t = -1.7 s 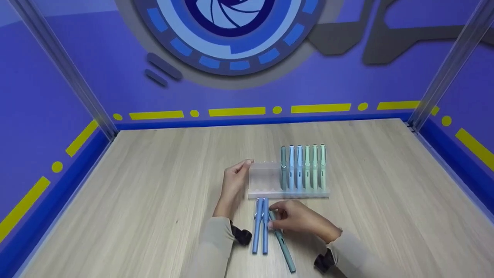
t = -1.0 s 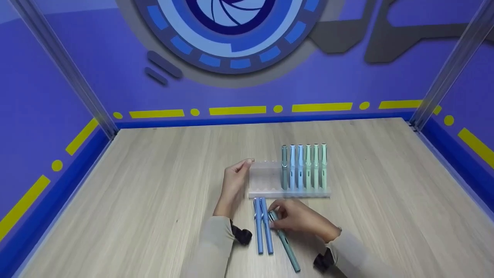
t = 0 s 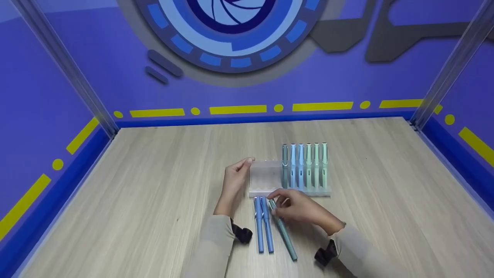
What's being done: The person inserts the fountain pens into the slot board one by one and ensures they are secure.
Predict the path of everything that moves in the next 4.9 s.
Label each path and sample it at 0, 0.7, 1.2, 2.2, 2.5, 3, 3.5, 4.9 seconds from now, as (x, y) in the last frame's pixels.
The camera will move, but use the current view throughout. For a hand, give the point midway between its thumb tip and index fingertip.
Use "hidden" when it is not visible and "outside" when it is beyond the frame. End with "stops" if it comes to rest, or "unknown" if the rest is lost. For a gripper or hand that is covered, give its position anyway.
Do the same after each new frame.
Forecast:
dark green fountain pen: (283, 229) (282, 206) (281, 189) (281, 169) (281, 167) (280, 168) stops
right hand: (273, 209) (277, 185) (280, 169) (284, 155) (284, 154) (283, 157) (281, 159) (276, 155)

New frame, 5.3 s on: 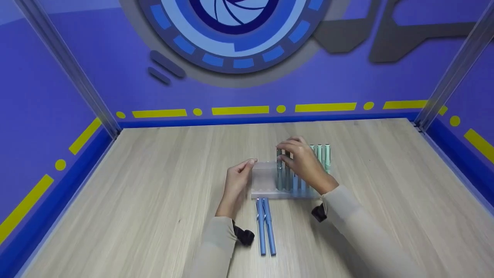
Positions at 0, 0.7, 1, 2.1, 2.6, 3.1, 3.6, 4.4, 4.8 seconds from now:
blue fountain pen: (269, 226) (269, 226) (269, 226) (269, 226) (269, 226) (270, 227) (273, 228) (277, 229) (283, 225)
right hand: (279, 155) (280, 154) (281, 152) (275, 190) (270, 206) (268, 208) (269, 210) stops

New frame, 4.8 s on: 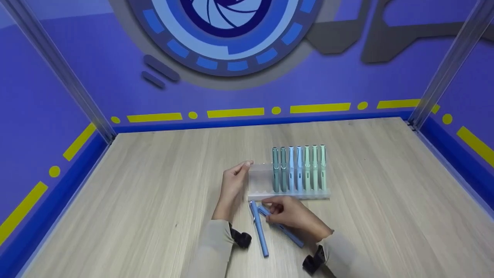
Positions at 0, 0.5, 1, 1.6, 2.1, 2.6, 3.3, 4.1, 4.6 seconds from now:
blue fountain pen: (280, 226) (282, 226) (280, 223) (278, 218) (275, 205) (273, 190) (271, 177) (271, 170) (270, 172)
right hand: (267, 214) (270, 212) (270, 204) (271, 197) (272, 185) (275, 170) (275, 159) (276, 158) (273, 161)

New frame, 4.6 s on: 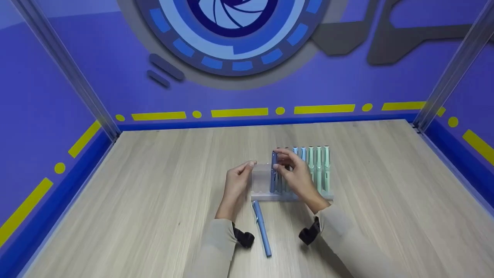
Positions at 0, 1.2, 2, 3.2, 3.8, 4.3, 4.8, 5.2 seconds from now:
right hand: (277, 161) (273, 159) (273, 157) (269, 171) (260, 201) (257, 209) (255, 213) (257, 214)

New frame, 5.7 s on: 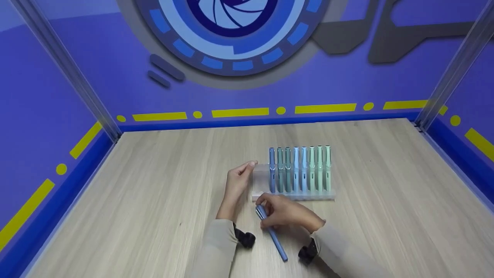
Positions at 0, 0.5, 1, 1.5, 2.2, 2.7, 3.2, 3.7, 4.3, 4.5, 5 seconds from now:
blue fountain pen: (272, 232) (274, 231) (276, 228) (277, 218) (273, 194) (271, 178) (269, 172) (268, 172) (267, 173) stops
right hand: (262, 218) (264, 215) (267, 211) (270, 199) (271, 175) (275, 161) (274, 159) (272, 161) (270, 162) (268, 163) (266, 161)

